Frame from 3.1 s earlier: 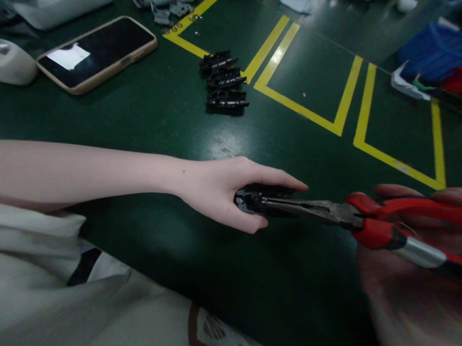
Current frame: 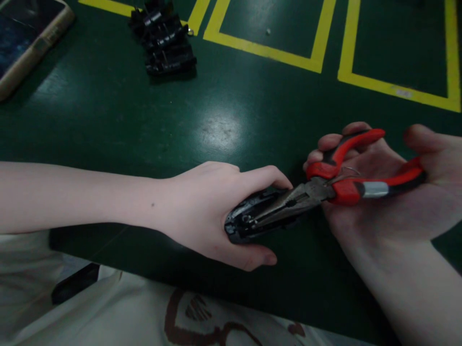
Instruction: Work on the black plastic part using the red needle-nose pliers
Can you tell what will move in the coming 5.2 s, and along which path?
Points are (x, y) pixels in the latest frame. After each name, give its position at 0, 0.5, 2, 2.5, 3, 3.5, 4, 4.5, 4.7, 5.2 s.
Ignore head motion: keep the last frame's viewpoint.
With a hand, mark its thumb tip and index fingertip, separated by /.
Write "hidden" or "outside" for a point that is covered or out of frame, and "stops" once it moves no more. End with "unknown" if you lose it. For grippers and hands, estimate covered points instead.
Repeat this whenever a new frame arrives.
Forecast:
black plastic part: (258, 214) (257, 216) (255, 211) (255, 209) stops
left hand: (261, 252)/(287, 197) (257, 237)/(284, 204) (263, 238)/(289, 203) (264, 239)/(292, 201) (267, 241)/(296, 196) (262, 245)/(293, 191) (264, 244)/(291, 190) (260, 232)/(294, 194) (259, 235)/(297, 195) (259, 235)/(289, 201)
right hand: (416, 126)/(361, 127) (423, 128)/(365, 127) (431, 125)/(372, 124) (430, 125)/(365, 123) (435, 117)/(369, 122) (432, 117)/(369, 121) (434, 106)/(362, 124) (421, 123)/(369, 124) (424, 124)/(371, 125) (420, 128)/(370, 126)

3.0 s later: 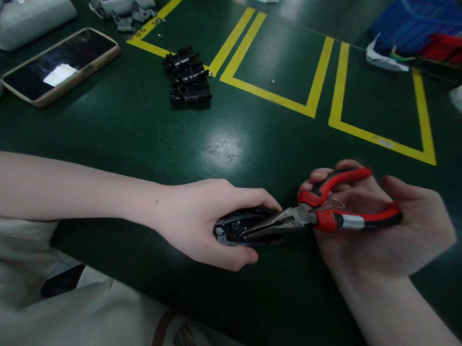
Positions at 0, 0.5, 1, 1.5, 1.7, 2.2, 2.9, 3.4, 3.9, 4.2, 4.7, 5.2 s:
left hand: (254, 261)/(285, 223) (250, 266)/(283, 217) (252, 265)/(281, 216) (249, 253)/(283, 220) (248, 255)/(286, 221) (248, 256)/(278, 227) (251, 253)/(284, 222) stops
right hand: (397, 171)/(348, 166) (395, 171)/(349, 165) (395, 163)/(343, 167) (389, 174)/(348, 168) (391, 175)/(350, 169) (388, 178)/(348, 170) (405, 174)/(357, 168) (404, 174)/(355, 169) (411, 174)/(358, 168) (404, 175)/(352, 167) (410, 174)/(353, 165) (403, 179)/(356, 166)

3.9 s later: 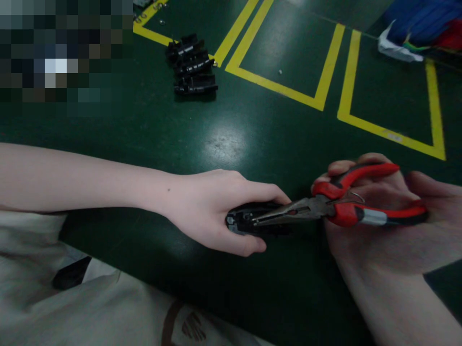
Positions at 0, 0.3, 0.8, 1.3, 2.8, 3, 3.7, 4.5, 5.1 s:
black plastic part: (256, 219) (258, 218) (255, 214) (256, 215) (257, 214) (252, 225) (255, 221) (259, 203) (257, 188)
red needle-nose pliers: (332, 205) (326, 205) (325, 201) (327, 203) (326, 206) (320, 210) (324, 207) (333, 196) (351, 180)
left hand: (261, 248)/(290, 219) (261, 247)/(293, 216) (260, 244)/(291, 215) (260, 245)/(294, 215) (261, 231)/(284, 200) (255, 244)/(277, 217) (256, 244)/(285, 214) (265, 243)/(291, 192) (272, 221)/(297, 153)
right hand: (429, 167)/(372, 161) (422, 168)/(365, 161) (428, 168)/(367, 159) (419, 172)/(370, 159) (428, 174)/(375, 162) (416, 173)/(362, 163) (420, 170)/(365, 161) (430, 165)/(374, 156) outside/(414, 154)

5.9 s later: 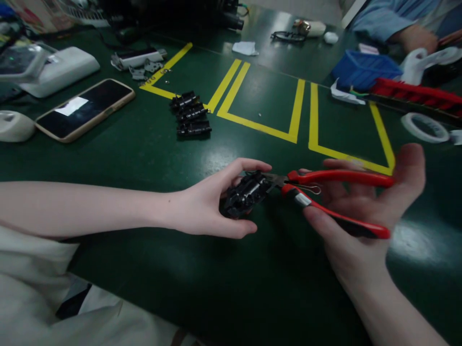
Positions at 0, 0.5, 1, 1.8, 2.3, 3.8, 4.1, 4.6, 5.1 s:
black plastic part: (248, 194) (252, 200) (257, 228) (242, 198) (236, 195) (237, 222) stops
red needle-nose pliers: (290, 184) (276, 186) (277, 175) (301, 187) (291, 195) (286, 219) (286, 220) stops
left hand: (260, 235)/(272, 172) (261, 248)/(276, 177) (242, 278)/(280, 208) (246, 238)/(264, 180) (251, 236)/(255, 184) (233, 277)/(256, 216) (234, 272)/(254, 216) stops
right hand: (298, 206)/(405, 141) (281, 209)/(306, 169) (276, 200)/(286, 162) (293, 199)/(296, 172) (291, 211)/(281, 179) (272, 211)/(277, 211) (272, 211)/(277, 211) (272, 215)/(277, 218) (274, 215)/(280, 221)

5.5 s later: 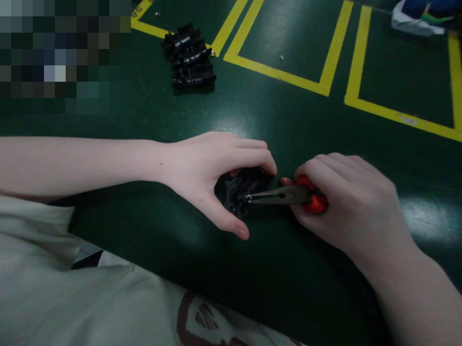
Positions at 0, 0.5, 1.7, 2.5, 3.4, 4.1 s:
left hand: (243, 240)/(269, 180) (242, 242)/(271, 182) (247, 239)/(268, 187) (241, 246)/(268, 192) stops
right hand: (294, 185)/(300, 189) (296, 188)/(298, 191) (311, 176)/(303, 184) (307, 177)/(301, 185) stops

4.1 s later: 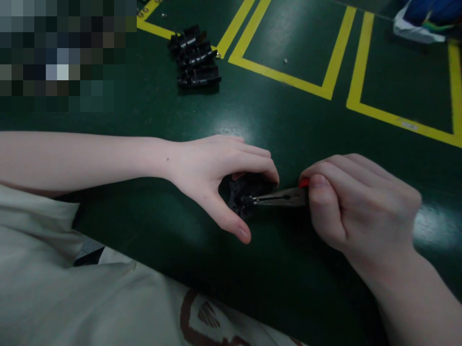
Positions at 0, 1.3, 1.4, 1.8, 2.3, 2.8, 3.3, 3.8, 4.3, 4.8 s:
left hand: (244, 244)/(272, 190) (245, 245)/(275, 189) (247, 244)/(274, 189) (252, 239)/(271, 187) (248, 237)/(271, 186) (247, 238)/(271, 187) (253, 237)/(272, 186) (250, 240)/(272, 186) (252, 239)/(274, 188) (245, 245)/(276, 197)

